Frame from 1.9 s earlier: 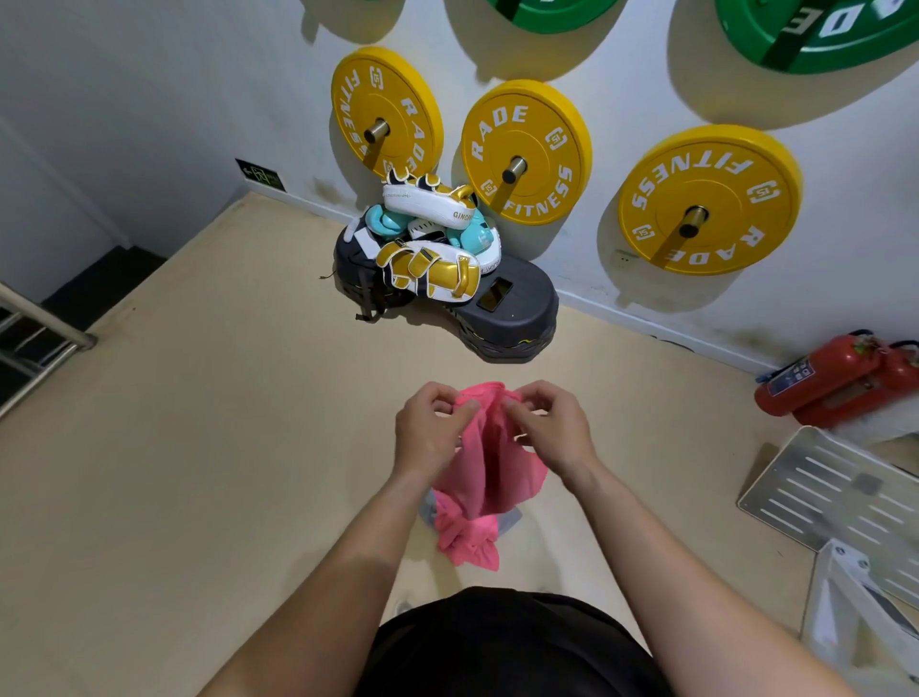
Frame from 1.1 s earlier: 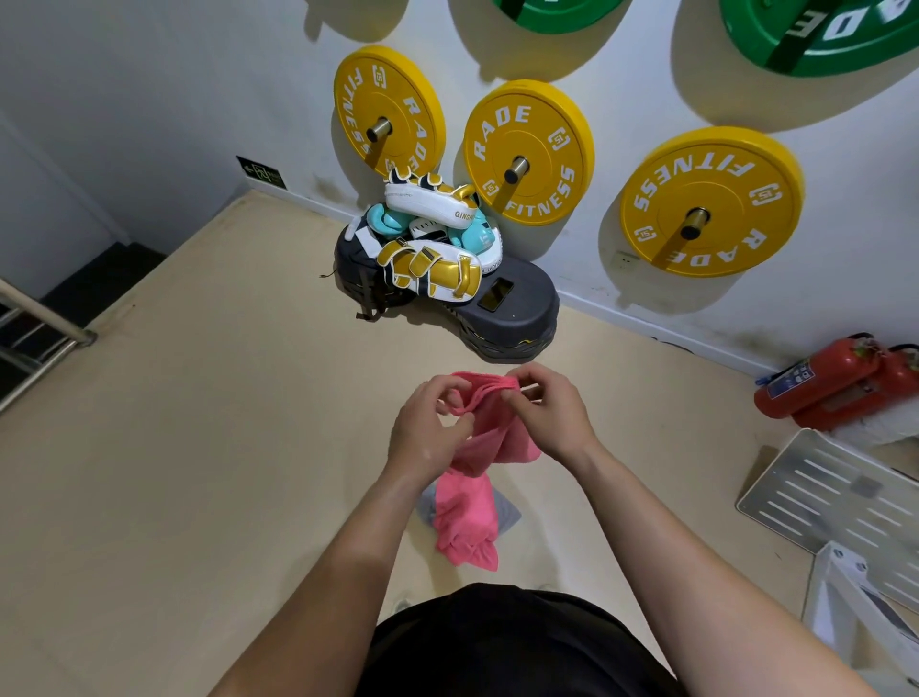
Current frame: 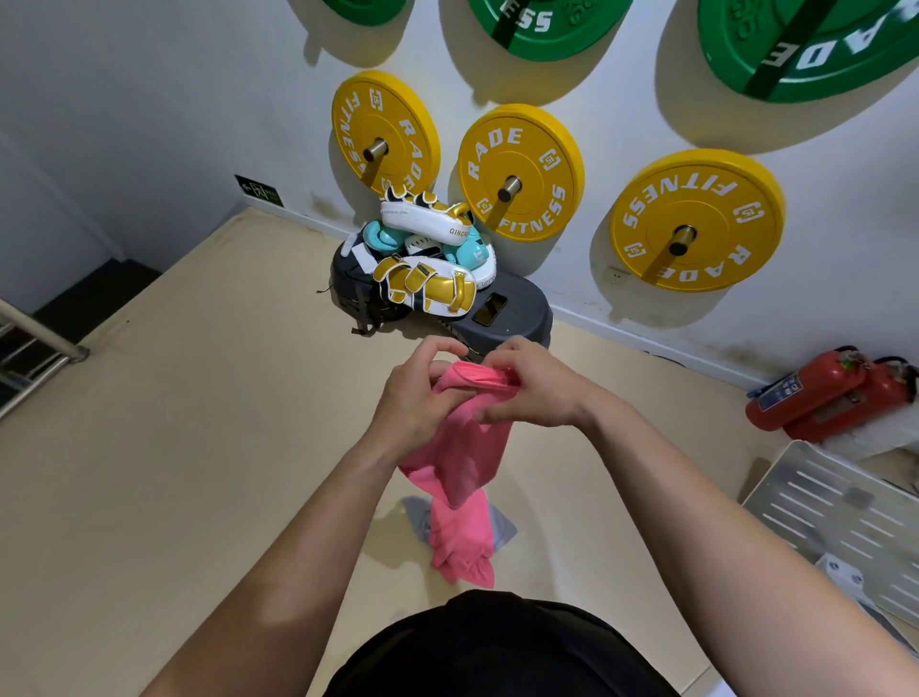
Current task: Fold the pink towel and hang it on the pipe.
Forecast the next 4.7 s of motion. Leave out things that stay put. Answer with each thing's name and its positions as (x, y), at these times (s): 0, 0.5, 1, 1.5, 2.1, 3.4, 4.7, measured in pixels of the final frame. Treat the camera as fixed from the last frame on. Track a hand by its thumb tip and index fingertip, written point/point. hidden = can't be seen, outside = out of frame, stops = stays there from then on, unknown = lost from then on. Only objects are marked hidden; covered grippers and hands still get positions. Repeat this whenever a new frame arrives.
pink towel: (462, 431) (479, 404) (453, 407) (474, 407) (462, 389) (492, 385) (483, 394)
left hand: (477, 389)/(467, 355) (459, 429)/(453, 420) (433, 392)/(436, 400) (441, 429)/(434, 427) (423, 389)/(412, 381) (413, 373)/(414, 366) (447, 394)/(452, 369)
right hand: (471, 416)/(481, 387) (473, 326)/(464, 328) (487, 379)/(481, 358) (510, 311)/(489, 310) (496, 363)/(486, 355) (489, 347)/(486, 349) (478, 352)/(476, 353)

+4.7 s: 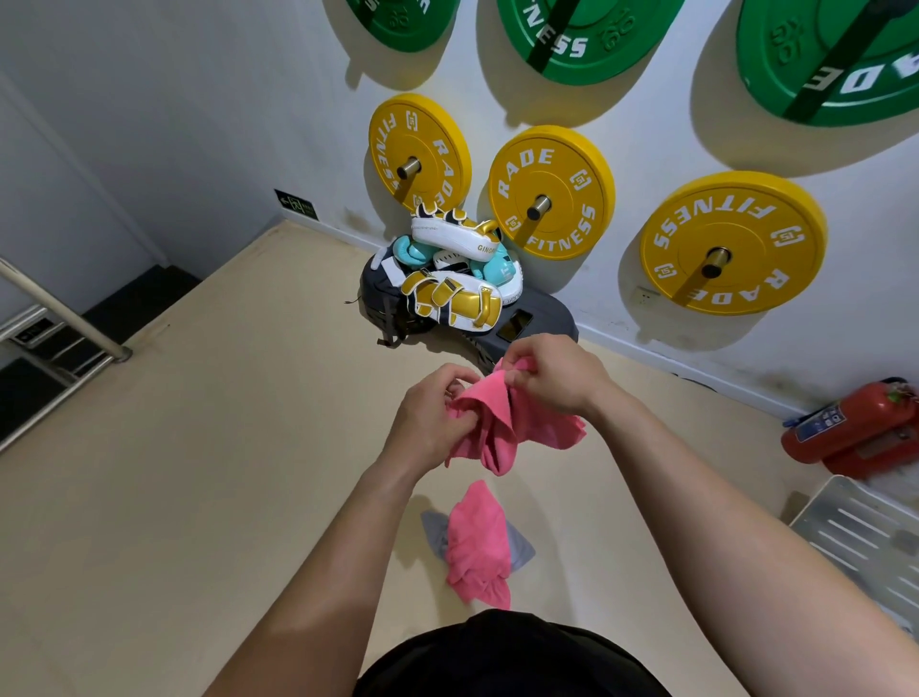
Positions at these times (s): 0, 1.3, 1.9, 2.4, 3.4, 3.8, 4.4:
pink towel: (510, 414) (503, 391) (508, 372) (517, 427) (532, 403) (521, 397) (518, 395)
left hand: (474, 412)/(480, 387) (392, 382)/(408, 375) (389, 356)/(396, 359) (500, 370)/(503, 358) (456, 391)/(465, 386) (480, 387)/(459, 353) (446, 358)/(446, 354)
right hand: (506, 371)/(504, 372) (607, 365)/(601, 362) (618, 322)/(614, 332) (493, 387)/(498, 376) (529, 354)/(551, 363) (516, 359)/(529, 362) (564, 356)/(569, 339)

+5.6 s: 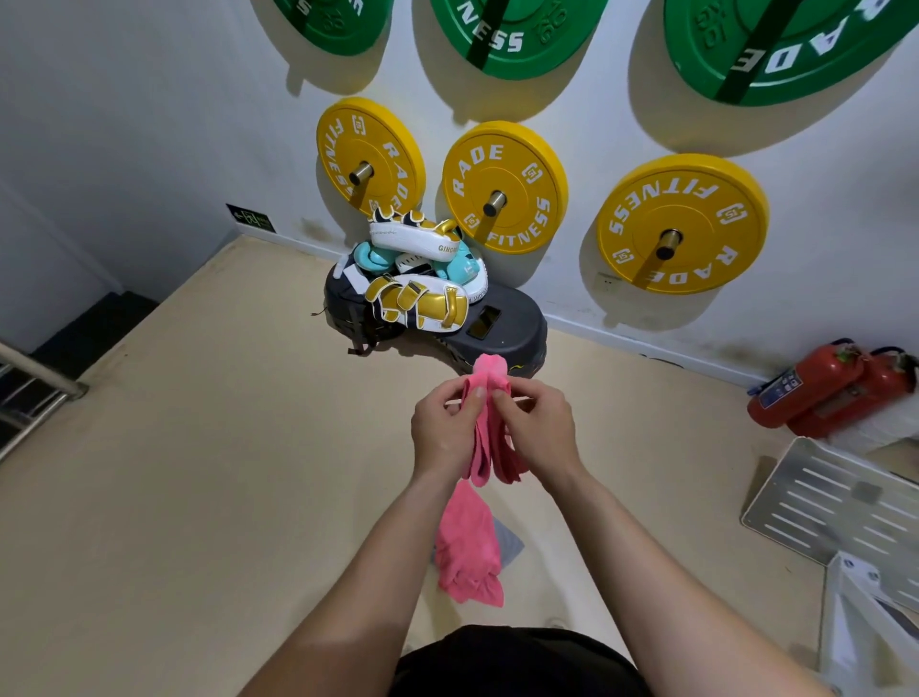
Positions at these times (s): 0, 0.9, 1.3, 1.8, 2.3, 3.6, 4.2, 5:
pink towel: (490, 420) (486, 421) (463, 419) (487, 422) (711, 452) outside outside outside
left hand: (480, 388)/(481, 382) (444, 410)/(440, 396) (432, 363)/(430, 366) (476, 363)/(452, 366) (722, 380)/(695, 390) outside outside outside
right hand: (497, 386)/(483, 386) (509, 375)/(490, 371) (514, 368)/(499, 375) (516, 413)/(540, 427) (776, 447)/(779, 434) outside outside outside

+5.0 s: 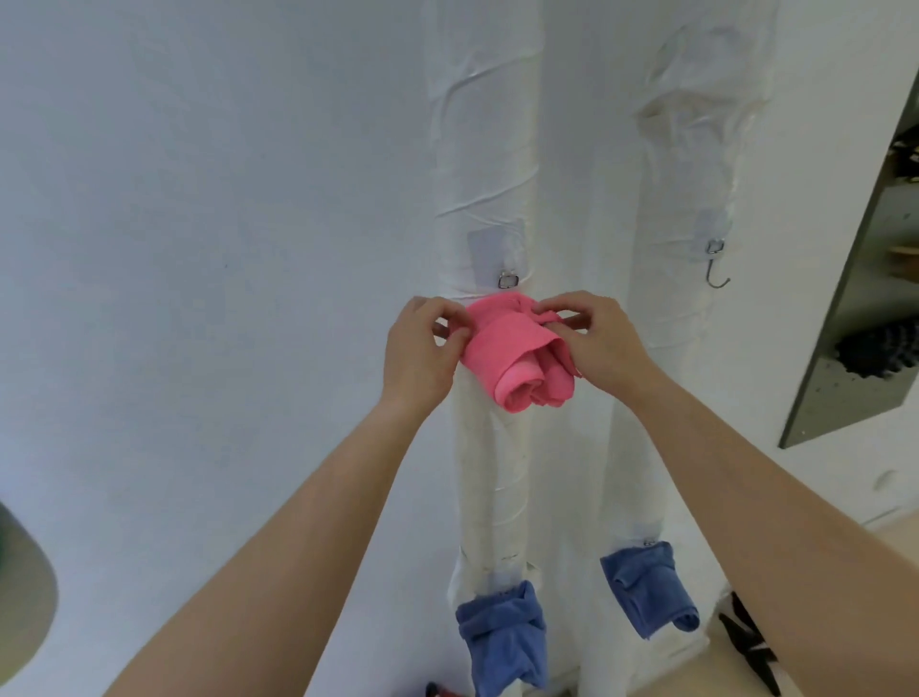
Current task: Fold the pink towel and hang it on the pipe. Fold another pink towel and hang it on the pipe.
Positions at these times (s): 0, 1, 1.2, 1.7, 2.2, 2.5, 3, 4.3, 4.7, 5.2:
left hand: (464, 333)/(467, 323) (506, 347)/(507, 310) (507, 350)/(510, 307) (491, 304)/(484, 283) (341, 365)/(336, 344) (172, 504)/(166, 479) outside unknown
right hand: (549, 323)/(533, 313) (512, 359)/(512, 318) (513, 357)/(516, 322) (520, 305)/(523, 264) (368, 364)/(364, 332) (205, 487)/(209, 452) outside unknown

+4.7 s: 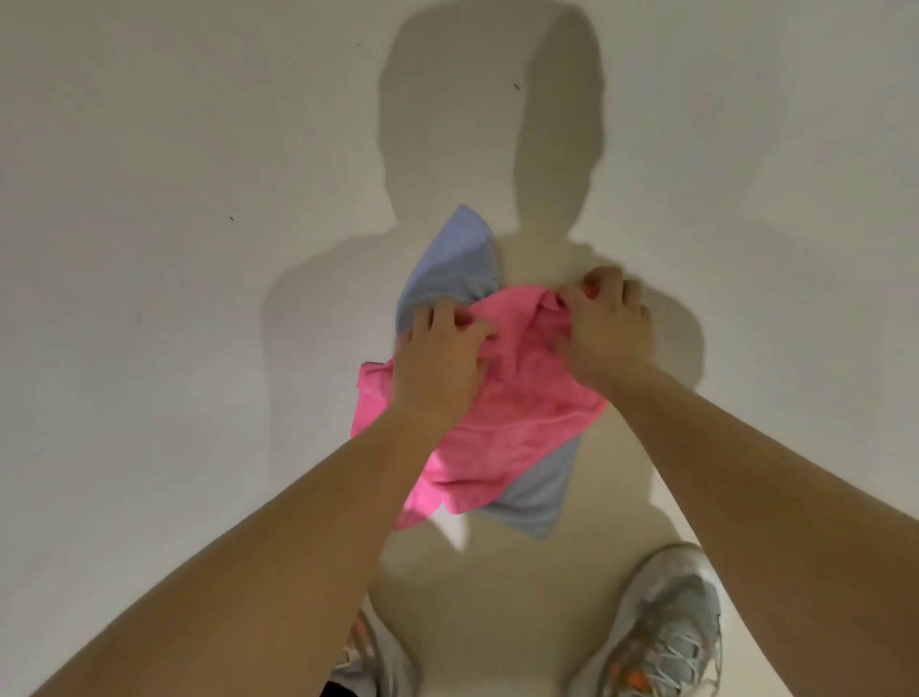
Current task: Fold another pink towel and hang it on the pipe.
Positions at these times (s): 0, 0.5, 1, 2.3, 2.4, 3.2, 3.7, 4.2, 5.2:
pink towel: (491, 402) (541, 458) hidden hidden hidden hidden hidden hidden hidden
grey-blue towel: (457, 276) (465, 307) (911, 416) (658, 549) stops
left hand: (482, 362)/(485, 334) (582, 586)/(456, 489) unknown
right hand: (565, 334)/(562, 306) (678, 445)/(707, 455) unknown

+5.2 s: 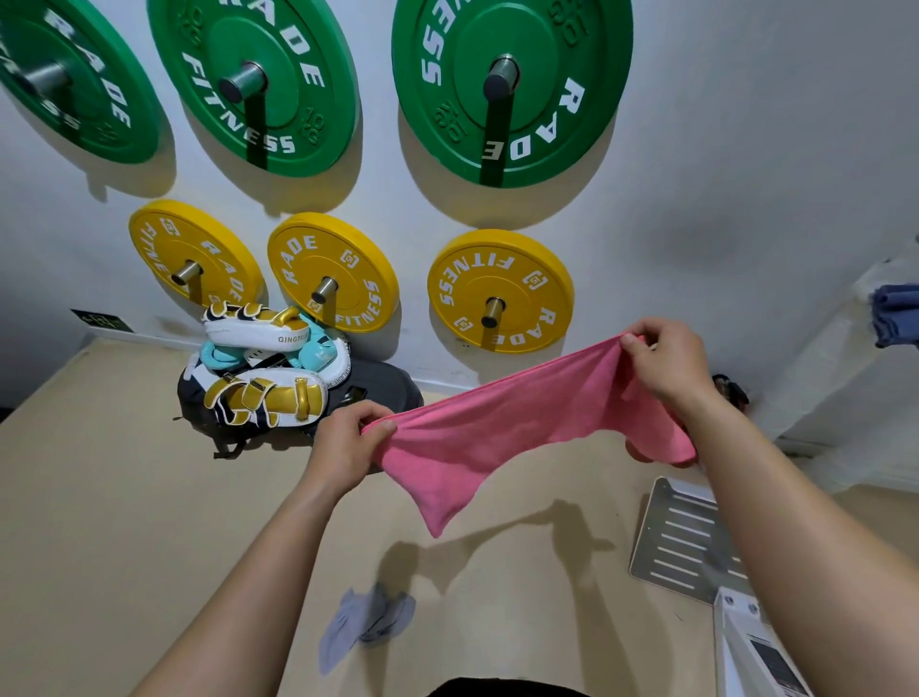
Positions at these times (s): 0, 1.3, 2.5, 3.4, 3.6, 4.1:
pink towel: (524, 414) (525, 533) (561, 537) (591, 475) (590, 483) (560, 483)
left hand: (391, 424)/(397, 422) (531, 485)/(533, 476) (544, 492)/(546, 483) (536, 481)/(520, 456) (537, 491)/(531, 464) (459, 448)/(465, 454)
right hand: (626, 337)/(622, 348) (538, 485)/(539, 461) (560, 465)/(547, 464) (595, 404)/(584, 407) (608, 399)/(598, 402) (668, 445)/(645, 445)

